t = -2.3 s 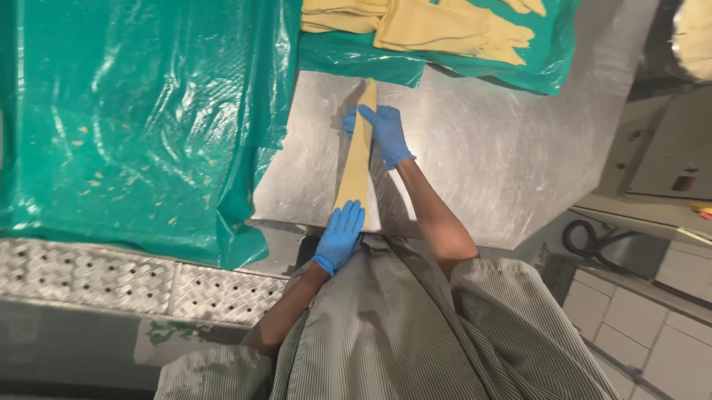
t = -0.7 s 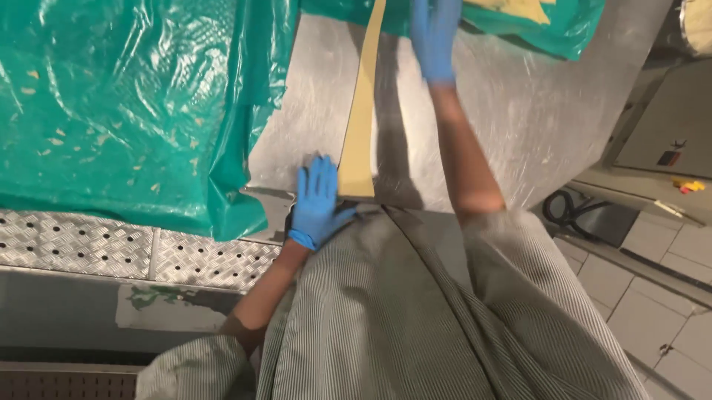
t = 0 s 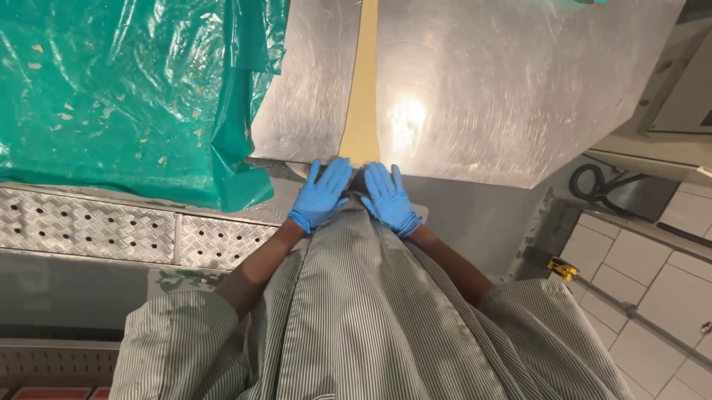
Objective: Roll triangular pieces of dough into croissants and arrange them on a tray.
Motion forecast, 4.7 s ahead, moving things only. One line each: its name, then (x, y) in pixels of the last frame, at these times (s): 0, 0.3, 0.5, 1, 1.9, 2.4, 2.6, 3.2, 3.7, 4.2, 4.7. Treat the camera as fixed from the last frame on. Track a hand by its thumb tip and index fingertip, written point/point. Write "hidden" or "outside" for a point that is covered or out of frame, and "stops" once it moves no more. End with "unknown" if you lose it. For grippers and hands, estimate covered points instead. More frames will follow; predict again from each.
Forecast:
dough triangle / croissant: (363, 100) (359, 98) (360, 96) (363, 92) (364, 92) (364, 89) (363, 86) (359, 85) (359, 77) (377, 116) (400, 144)
left hand: (347, 198)/(346, 165) (350, 197)/(350, 165) (350, 191)/(354, 158) (353, 189)/(356, 154) (350, 164)/(361, 140) (349, 151)/(357, 140) (354, 150)/(357, 138) (351, 137)/(358, 124) (360, 129)/(369, 111) (360, 113)/(369, 104) (386, 158)/(392, 130)
right hand: (363, 199)/(369, 170) (354, 194)/(363, 164) (352, 190)/(364, 156) (354, 186)/(361, 154) (367, 160)/(366, 149) (365, 155)/(367, 139) (366, 154)/(368, 140) (366, 144)/(368, 122) (367, 133)/(369, 108) (380, 124)/(381, 114) (409, 154)/(421, 148)

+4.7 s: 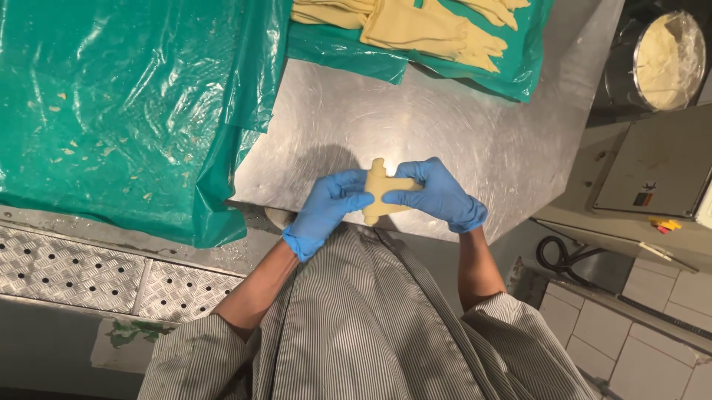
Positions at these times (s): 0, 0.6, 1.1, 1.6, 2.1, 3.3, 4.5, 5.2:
dough triangle / croissant: (380, 191) (385, 203) (388, 204) (389, 201) (385, 200) (384, 201) (381, 200) (387, 190)
left hand: (369, 201)/(374, 179) (377, 213)/(387, 185) (373, 213)/(384, 189) (372, 206)/(383, 183) (375, 211)/(385, 187) (374, 212)/(388, 184) (376, 211)/(391, 185) (378, 202)/(388, 176)
right hand: (388, 199)/(398, 195) (395, 211)/(398, 200) (397, 213)/(402, 204) (395, 211)/(400, 202) (396, 211)/(400, 205) (399, 210)/(407, 208) (396, 204)/(405, 202) (401, 194)/(411, 195)

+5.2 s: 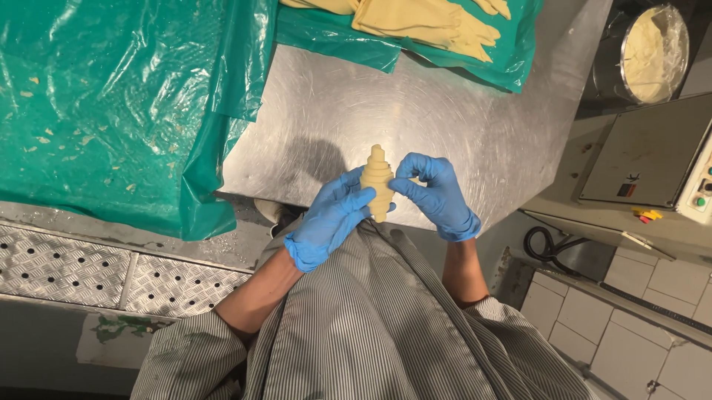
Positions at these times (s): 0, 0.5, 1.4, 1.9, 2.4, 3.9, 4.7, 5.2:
dough triangle / croissant: (377, 182) (394, 177) (327, 124) outside outside outside outside hidden
dough triangle / croissant: hidden hidden hidden hidden hidden outside (310, 128) (296, 179)
left hand: (367, 194)/(378, 168) (388, 186)/(397, 161) (312, 120)/(323, 113) outside outside (277, 82)/(283, 76) (292, 143)/(305, 138) (276, 202)/(291, 188)
right hand: (391, 186)/(401, 187) (410, 178)/(418, 182) (357, 118)/(331, 117) (361, 128)/(339, 126) (336, 79)/(330, 80) outside (315, 175)/(313, 160) (297, 154)/(279, 160)

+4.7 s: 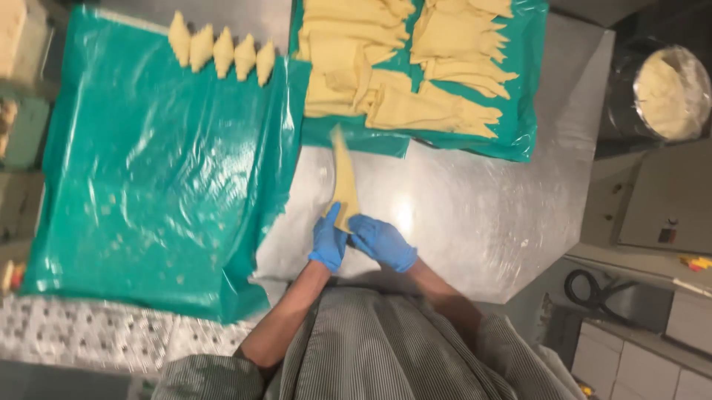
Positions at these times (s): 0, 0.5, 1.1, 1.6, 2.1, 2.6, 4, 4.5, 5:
dough triangle / croissant: (344, 191) (335, 236) (331, 231) (338, 219) (341, 198) (344, 191) (347, 216) (345, 204) (344, 204)
left hand: (328, 205)/(338, 198) (319, 260)/(330, 245) (356, 289)/(346, 254) (353, 285)/(346, 255) (355, 287)/(348, 255) (358, 284)/(350, 253) (346, 295)/(344, 261) (345, 280)/(343, 248) (348, 283)/(344, 247)
right hand: (354, 232)/(351, 219) (334, 215)/(318, 222) (327, 212)/(319, 212) (338, 167)/(331, 170) (347, 94)/(338, 100) (349, 52)/(341, 60) (349, 289)/(352, 260) (344, 283)/(351, 248) (345, 277)/(350, 246)

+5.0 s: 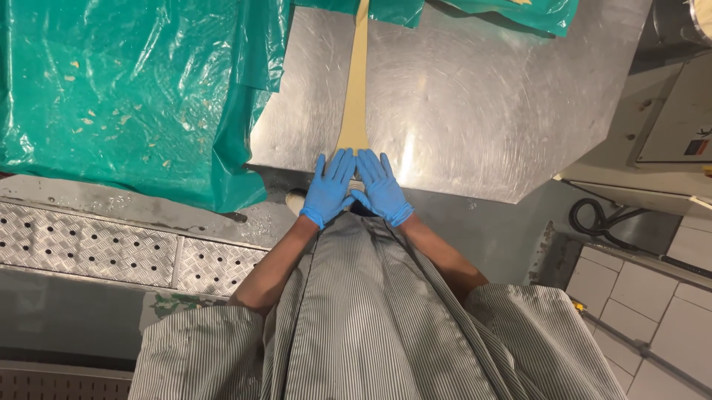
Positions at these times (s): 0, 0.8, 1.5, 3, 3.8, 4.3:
dough triangle / croissant: (355, 106) (355, 109) (353, 105) (345, 113) (352, 120) (354, 117)
left hand: (355, 196)/(352, 156) (344, 164)/(350, 156) (342, 158)/(349, 146) (339, 150)/(346, 134) (332, 117)/(346, 109) (341, 132)/(351, 108)
right hand: (352, 189)/(359, 155) (358, 168)/(358, 155) (357, 160)/(357, 145) (354, 154)/(351, 132) (353, 127)/(356, 119) (354, 135)/(363, 123)

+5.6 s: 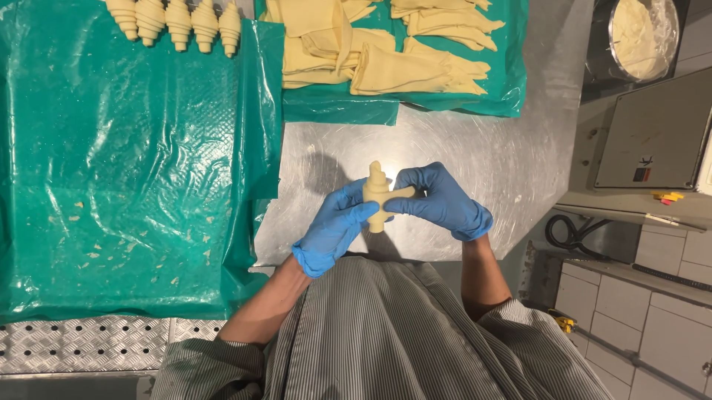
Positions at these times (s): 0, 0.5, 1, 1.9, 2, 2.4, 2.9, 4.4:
right hand: (391, 206)/(400, 203) (393, 204)/(406, 204) (394, 208)/(403, 206) (397, 207)/(404, 202) (399, 206)/(405, 202) (399, 203)/(406, 201) (395, 202)/(404, 201) (382, 184)/(374, 168)

